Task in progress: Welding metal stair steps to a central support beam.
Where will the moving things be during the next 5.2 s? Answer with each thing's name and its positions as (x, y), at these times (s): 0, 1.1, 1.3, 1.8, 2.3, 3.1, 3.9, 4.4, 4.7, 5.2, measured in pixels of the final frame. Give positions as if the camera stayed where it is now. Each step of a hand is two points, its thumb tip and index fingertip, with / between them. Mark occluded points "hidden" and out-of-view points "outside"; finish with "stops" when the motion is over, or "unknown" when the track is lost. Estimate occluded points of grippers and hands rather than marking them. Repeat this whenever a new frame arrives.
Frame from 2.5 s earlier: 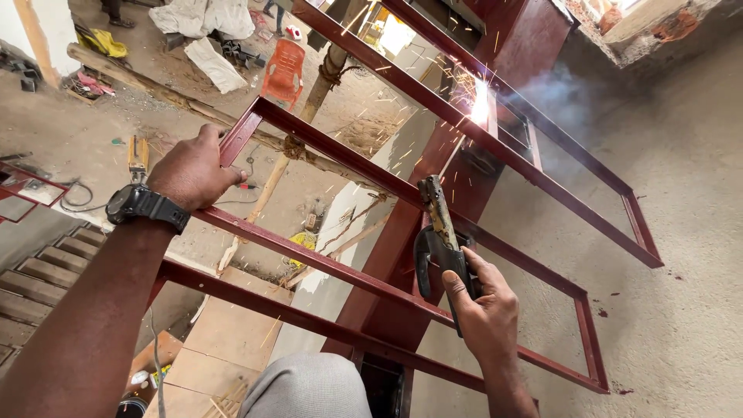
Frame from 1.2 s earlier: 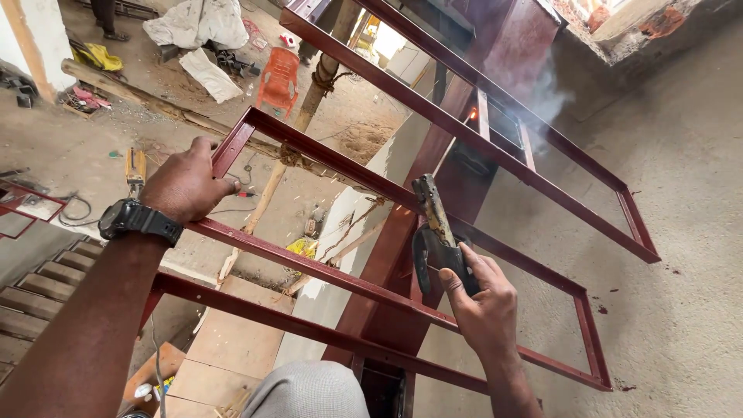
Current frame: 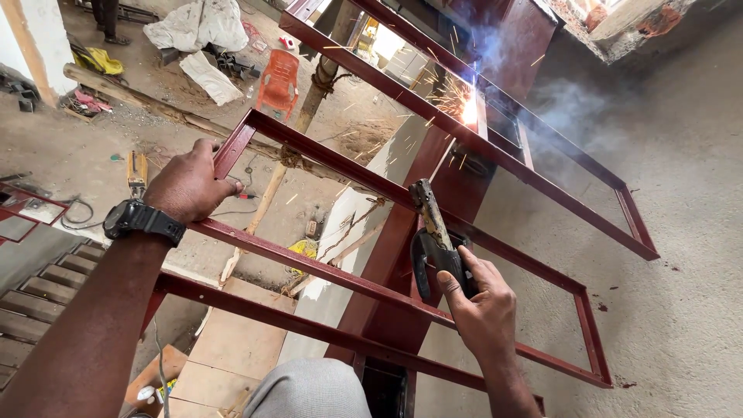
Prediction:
black welding electrode holder: (434, 243) (434, 243) (433, 243) (438, 244) (430, 245) (432, 245) (436, 255) (438, 259) (437, 259) (444, 265)
left hand: (238, 187)/(209, 152) (245, 189)/(215, 158) (243, 188)/(215, 156) (245, 188)/(217, 156) (245, 189)/(218, 157) (249, 189)/(214, 153) (420, 257)/(380, 263) (462, 264)/(442, 277) stops
right hand: (440, 275)/(462, 247) (438, 272)/(458, 246) (439, 272)/(459, 246) (442, 272)/(460, 248) (433, 274)/(453, 248) (437, 271)/(457, 246) (437, 282)/(458, 257) (450, 286)/(459, 259) (454, 289)/(469, 254) (480, 295)/(502, 267)

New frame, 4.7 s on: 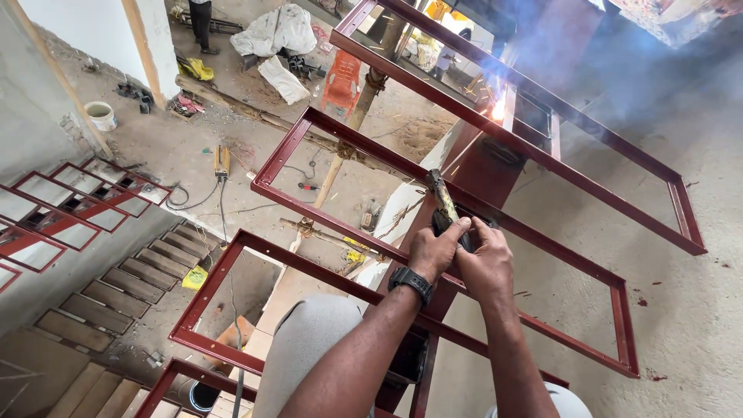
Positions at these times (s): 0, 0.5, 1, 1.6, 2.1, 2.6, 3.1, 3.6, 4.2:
right hand: (459, 243)/(477, 215) (474, 241)/(502, 224) (495, 253)/(521, 244) (501, 261)/(526, 253) (502, 264)/(528, 258) (503, 269)/(526, 262) (505, 278)/(527, 273) (610, 245)/(621, 239) (487, 189)/(482, 157)

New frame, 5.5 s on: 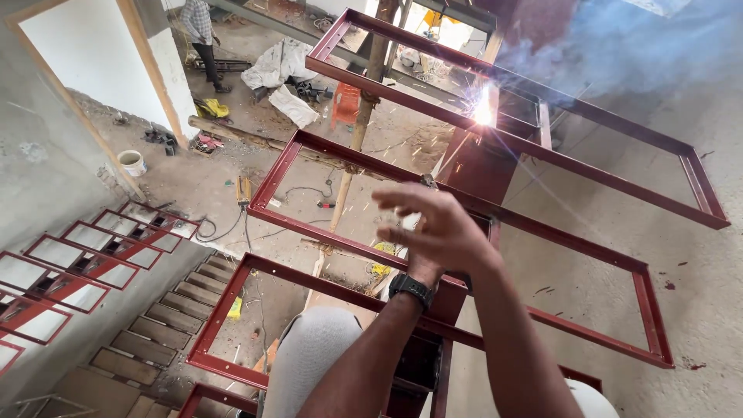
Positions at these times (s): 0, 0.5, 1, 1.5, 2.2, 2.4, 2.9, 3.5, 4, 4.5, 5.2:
black welding electrode holder: (439, 203) (445, 222) (447, 223) (451, 222) (470, 208) stops
left hand: (419, 252)/(401, 244) (457, 225)/(451, 239) (464, 223)/(454, 240) (467, 222)/(456, 240) (454, 199)/(463, 227) (461, 205)/(461, 225) (470, 212)/(470, 222) (471, 213)/(471, 222) (473, 216)/(472, 223) (476, 220)/(473, 225) (479, 222)/(473, 227)
right hand: (386, 228)/(381, 192) (452, 261)/(455, 225) (461, 255)/(486, 222) (457, 255)/(475, 218) (474, 239)/(499, 213) (477, 240)/(500, 213) stops

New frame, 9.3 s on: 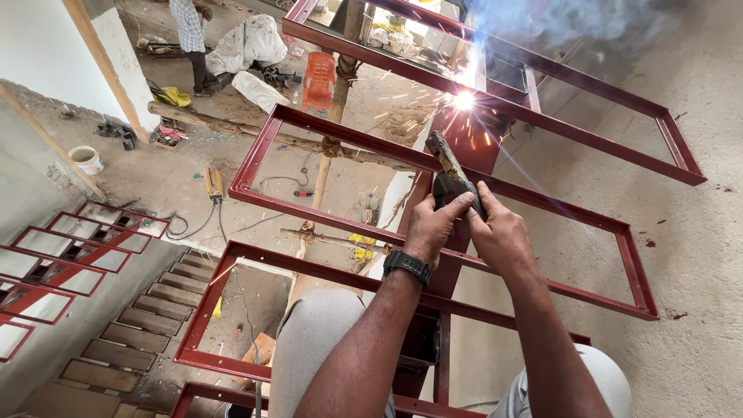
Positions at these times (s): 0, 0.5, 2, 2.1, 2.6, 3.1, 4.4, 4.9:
black welding electrode holder: (454, 180) (454, 181) (454, 182) (454, 183) (453, 184) (454, 182) (454, 181) (523, 208)
left hand: (468, 197)/(462, 200) (467, 198)/(461, 200) (468, 198)/(463, 201) (468, 198)/(462, 201) (468, 199)/(463, 202) (468, 199)/(462, 202) (474, 202)/(468, 198) (536, 281)/(496, 213)
right hand: (467, 208)/(484, 182) (468, 207)/(484, 181) (469, 209)/(485, 185) (468, 209)/(484, 183) (468, 209)/(483, 183) (471, 209)/(486, 184) (475, 215)/(488, 182) (535, 250)/(551, 202)

